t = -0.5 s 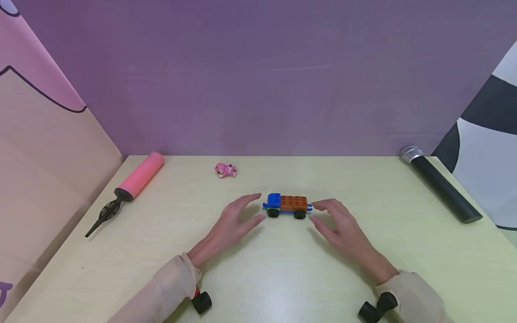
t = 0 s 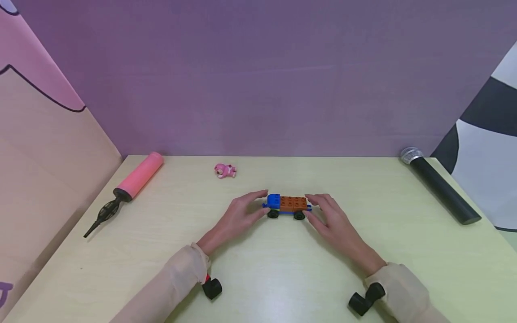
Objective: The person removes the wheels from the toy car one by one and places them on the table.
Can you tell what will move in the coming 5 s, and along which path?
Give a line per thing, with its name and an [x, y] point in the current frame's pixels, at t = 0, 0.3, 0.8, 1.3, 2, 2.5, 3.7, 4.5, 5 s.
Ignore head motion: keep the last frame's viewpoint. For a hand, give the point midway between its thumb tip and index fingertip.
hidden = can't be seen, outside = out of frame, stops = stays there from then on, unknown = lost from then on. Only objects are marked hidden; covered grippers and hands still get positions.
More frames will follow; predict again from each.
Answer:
blue and orange toy car: [287, 205] [287, 206] [287, 206] [289, 203] [292, 204] [283, 214] [283, 217] [283, 221] [284, 222]
black toy wheel: [273, 214] [273, 214] [273, 214] [274, 212] [276, 214] [272, 228] [288, 232] [293, 236] [294, 238]
left hand: [278, 200] [279, 200] [279, 200] [280, 198] [280, 195] [295, 201] [293, 201] [296, 206] [298, 208]
right hand: [314, 204] [312, 201] [310, 202] [313, 202] [317, 202] [309, 211] [309, 203] [303, 203] [304, 204]

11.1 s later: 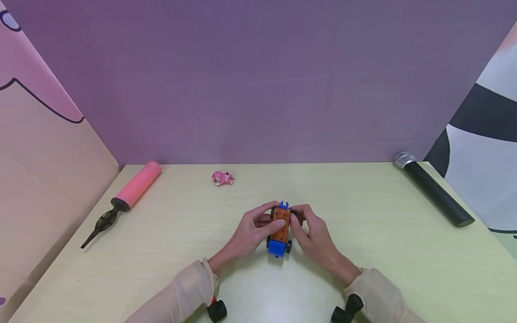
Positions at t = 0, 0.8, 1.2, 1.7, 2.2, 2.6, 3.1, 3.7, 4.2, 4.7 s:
black toy wheel: [292, 214] [291, 212] [292, 213] [296, 213] [299, 207] [302, 207] [312, 203] [321, 199] stops
right hand: [298, 214] [298, 211] [299, 214] [301, 211] [305, 202] [307, 202] [317, 201] [326, 199] stops

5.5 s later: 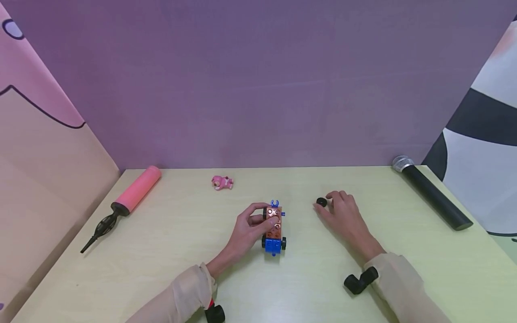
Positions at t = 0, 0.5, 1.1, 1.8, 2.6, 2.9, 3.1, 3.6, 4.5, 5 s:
black toy wheel: [284, 243] [283, 241] [283, 240] [286, 232] [286, 233] [286, 234] [287, 234] [285, 233] [288, 236] [288, 236]
right hand: [329, 200] [310, 215] [291, 233] [293, 227] [294, 228] [295, 231] [294, 232] [293, 231] [295, 236] [296, 237]

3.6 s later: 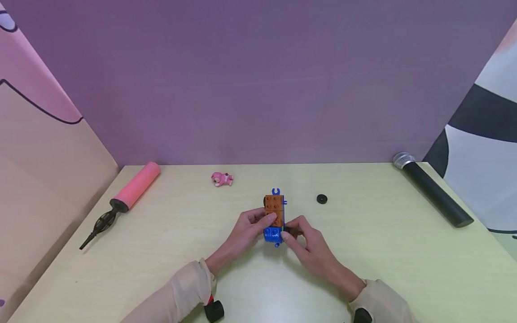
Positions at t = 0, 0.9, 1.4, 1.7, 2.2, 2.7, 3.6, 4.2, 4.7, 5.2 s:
black toy wheel: [285, 231] [288, 233] [288, 233] [285, 231] [287, 233] [287, 232] [305, 221] [317, 215] [329, 209] [337, 203]
right hand: [293, 229] [295, 233] [296, 235] [293, 229] [295, 232] [295, 229] [310, 221] [322, 214] [334, 209] [340, 203]

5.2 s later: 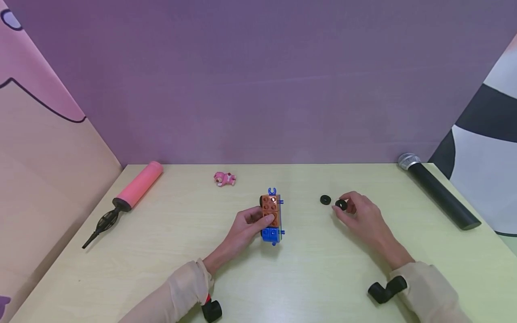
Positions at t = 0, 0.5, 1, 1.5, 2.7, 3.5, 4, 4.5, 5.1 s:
blue and orange toy car: [271, 217] [271, 217] [272, 217] [272, 217] [272, 216] [275, 218] [279, 220] [287, 223] [280, 234]
left hand: [282, 213] [283, 213] [283, 212] [283, 212] [282, 211] [282, 206] [283, 209] [286, 217] [294, 215]
right hand: [344, 204] [346, 199] [346, 198] [345, 197] [348, 194] [295, 235] [301, 225] [305, 213] [296, 209]

